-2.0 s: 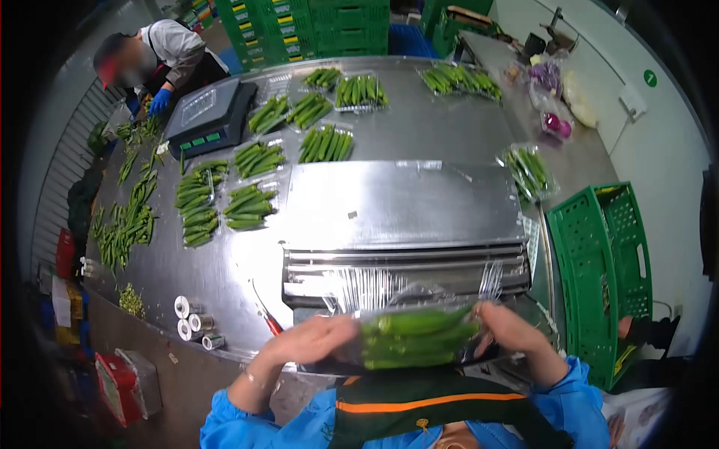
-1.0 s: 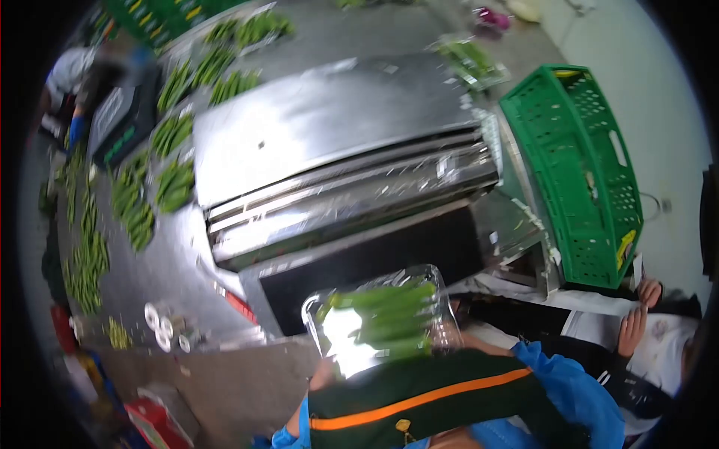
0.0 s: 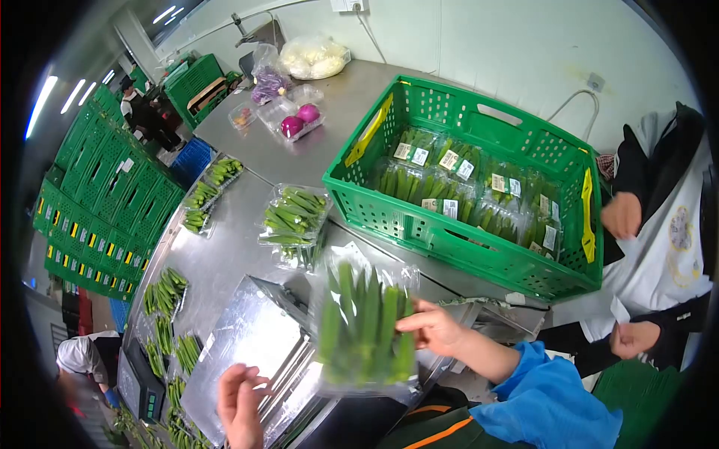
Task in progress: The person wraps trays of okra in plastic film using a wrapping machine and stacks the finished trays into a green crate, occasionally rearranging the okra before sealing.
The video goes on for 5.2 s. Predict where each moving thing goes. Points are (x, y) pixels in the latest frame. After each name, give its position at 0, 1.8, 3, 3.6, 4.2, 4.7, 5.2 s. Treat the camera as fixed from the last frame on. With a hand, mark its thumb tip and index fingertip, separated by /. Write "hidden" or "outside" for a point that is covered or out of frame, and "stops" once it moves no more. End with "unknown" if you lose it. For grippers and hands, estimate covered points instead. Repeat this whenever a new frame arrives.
clear tray of okra: (366, 323) (295, 209) stops
clear tray of okra: hidden hidden (214, 407) (227, 381) (223, 381) (223, 381) (251, 421)

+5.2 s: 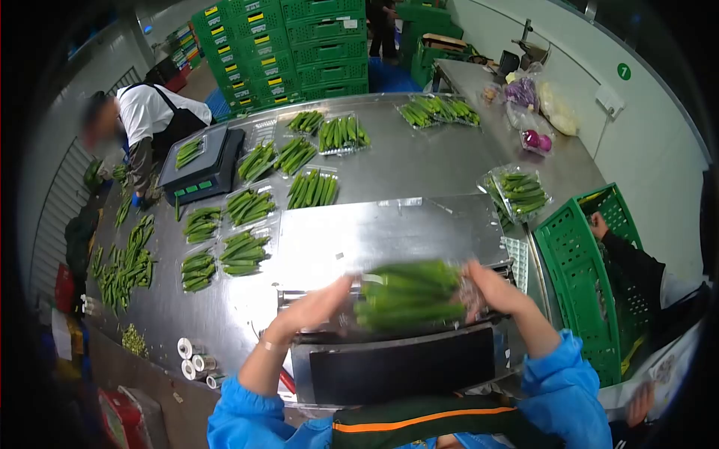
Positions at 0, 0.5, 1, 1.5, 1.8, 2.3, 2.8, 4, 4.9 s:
clear tray of okra: (409, 296) (398, 364) (392, 413) (482, 374) (563, 182) (523, 183) stops
clear tray of okra: (198, 271) (198, 271) (198, 271) (198, 271) (198, 271) (198, 271) (203, 270) (396, 238) (379, 248)
left hand: (347, 282)/(360, 283) (322, 358)/(330, 364) (327, 412)/(340, 418) (475, 381)/(480, 376) (481, 322)/(481, 318) (208, 313)/(198, 309) (182, 292)/(183, 292) (346, 248)/(344, 248) (237, 279)/(235, 282)
right hand: (470, 263)/(451, 280) (466, 358)/(461, 372) (431, 408)/(434, 409) (521, 372)/(516, 355) (586, 192)/(579, 193) (543, 215)/(535, 216) (563, 313)/(562, 313) (406, 254)/(406, 206) (400, 273)/(387, 226)

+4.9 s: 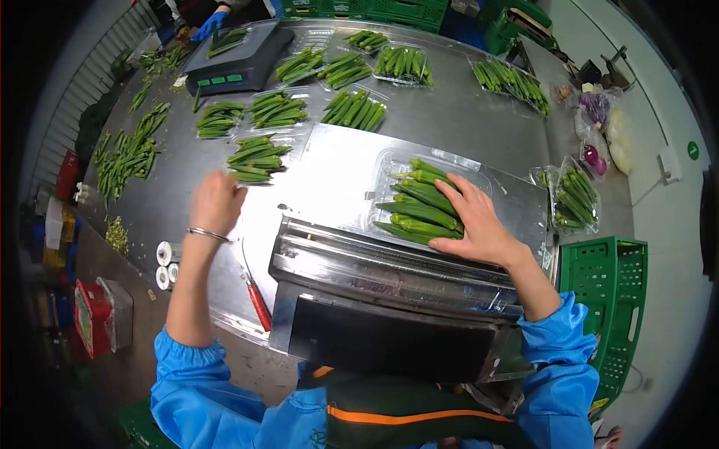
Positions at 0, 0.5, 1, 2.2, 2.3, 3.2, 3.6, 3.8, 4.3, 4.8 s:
clear tray of okra: (422, 204) (427, 209) (427, 209) (387, 350) (391, 350) (391, 351) stops
left hand: (238, 191)/(234, 195) (342, 271)/(320, 269) (209, 226)/(217, 291) (324, 349)/(317, 350) (329, 356)/(321, 352) (340, 362)/(330, 356) (344, 364)/(345, 357) (341, 363)/(339, 356) (356, 347)/(342, 351) (347, 346)/(335, 347)
right hand: (438, 243)/(443, 183) (488, 298)/(502, 304) (631, 299)/(625, 308) (464, 335)/(450, 352) (466, 334)/(450, 351) (452, 334)/(433, 354) (454, 333)/(436, 354) (455, 334)/(437, 353) (454, 335)/(437, 350) (453, 334)/(437, 347)

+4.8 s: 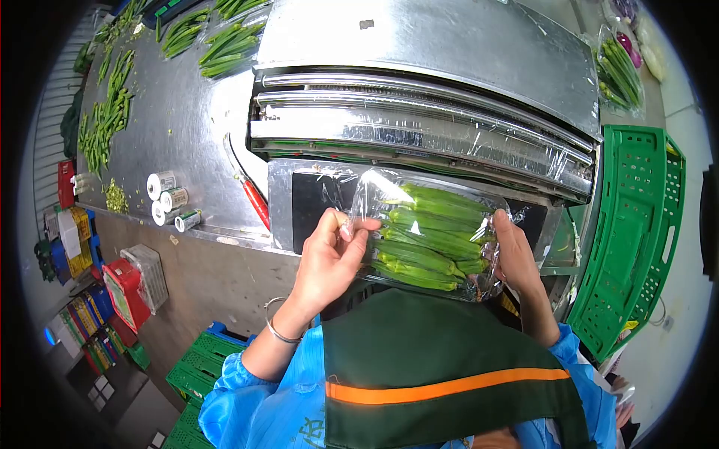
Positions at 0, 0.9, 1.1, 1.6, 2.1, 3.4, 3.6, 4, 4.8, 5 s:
clear tray of okra: (430, 237) (413, 286) (405, 277) (465, 233) (535, 169) (626, 75) stops
clear tray of okra: (231, 48) (231, 48) (231, 48) (231, 48) (231, 48) (231, 48) (230, 49) (158, 34) (454, 23) (454, 23)
left hand: (363, 233)/(346, 236) (287, 260)/(294, 276) (334, 272)/(341, 275) (432, 241)/(433, 208) (571, 211)/(549, 156) (194, 83)/(197, 83) (199, 75)/(201, 73) (135, 80)/(141, 78) (311, 86)/(286, 68) (329, 105)/(303, 114)
right hand: (504, 209)/(481, 228) (529, 281)/(524, 300) (457, 290)/(458, 290) (520, 313)/(505, 292) (626, 259)/(618, 219) (627, 207)/(622, 206) (633, 226)/(629, 221) (568, 77)/(560, 77) (590, 143)/(593, 143) (551, 149)/(563, 160)

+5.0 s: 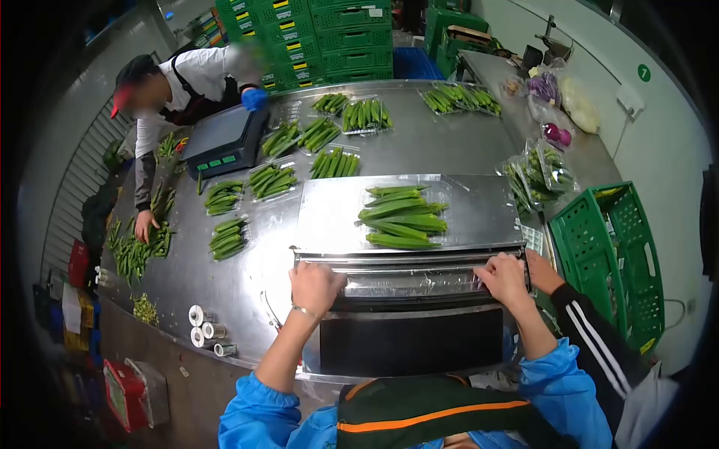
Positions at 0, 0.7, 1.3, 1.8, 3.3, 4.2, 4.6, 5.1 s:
clear tray of okra: (402, 218) (402, 217) (401, 337) (406, 352) (628, 221) (611, 268) (589, 266) (655, 217)
left hand: (342, 275)/(327, 280) (361, 177)/(367, 175) (330, 326)/(342, 325) (313, 335)/(320, 347) (553, 171)/(549, 145) (513, 217)/(508, 222) (588, 267)/(556, 253) (625, 215)/(622, 200)
right hand: (477, 269)/(490, 271) (428, 181)/(423, 180) (461, 319)/(451, 343) (490, 345)/(484, 358) (647, 227)/(641, 225) (615, 262)/(604, 249) (592, 252)/(575, 250) (673, 233)/(664, 231)

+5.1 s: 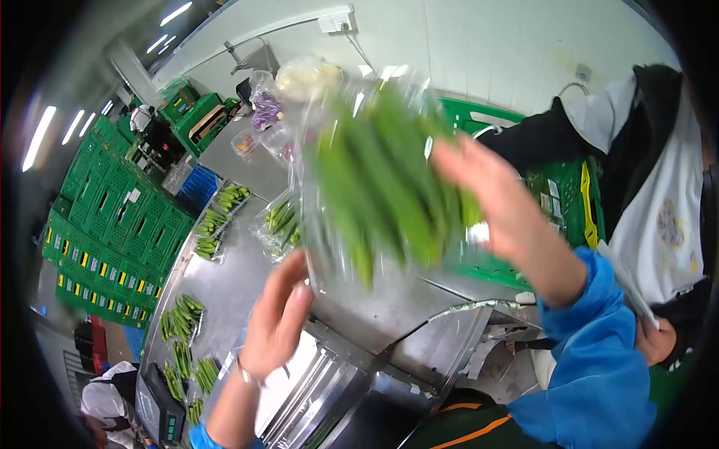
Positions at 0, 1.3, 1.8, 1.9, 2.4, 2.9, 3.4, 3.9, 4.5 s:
clear tray of okra: hidden hidden hidden hidden hidden (306, 235) (322, 156) (469, 136) (470, 135)
clear tray of okra: hidden (302, 214) (294, 230) (291, 225) (338, 140) (452, 209) (450, 192) stops
clear tray of okra: (283, 219) (404, 99) (427, 177) (403, 180) (399, 188) (394, 195) stops
clear tray of okra: (382, 180) hidden (414, 134) stops
left hand: (305, 291)/(299, 256) (260, 187)/(244, 180) (269, 225)/(266, 239) (261, 220)/(262, 229) (320, 195)/(307, 177) (285, 241)/(272, 243) (264, 191)/(267, 187) (298, 249)/(273, 238) (275, 236)/(269, 243)
right hand: (439, 153)/(435, 146) (416, 103)/(414, 105) (448, 164)/(442, 171) (421, 172)/(417, 177) (377, 107)/(359, 121) (461, 193)/(456, 205) (381, 170)/(379, 150) (472, 116)/(487, 107) (482, 126)/(490, 126)

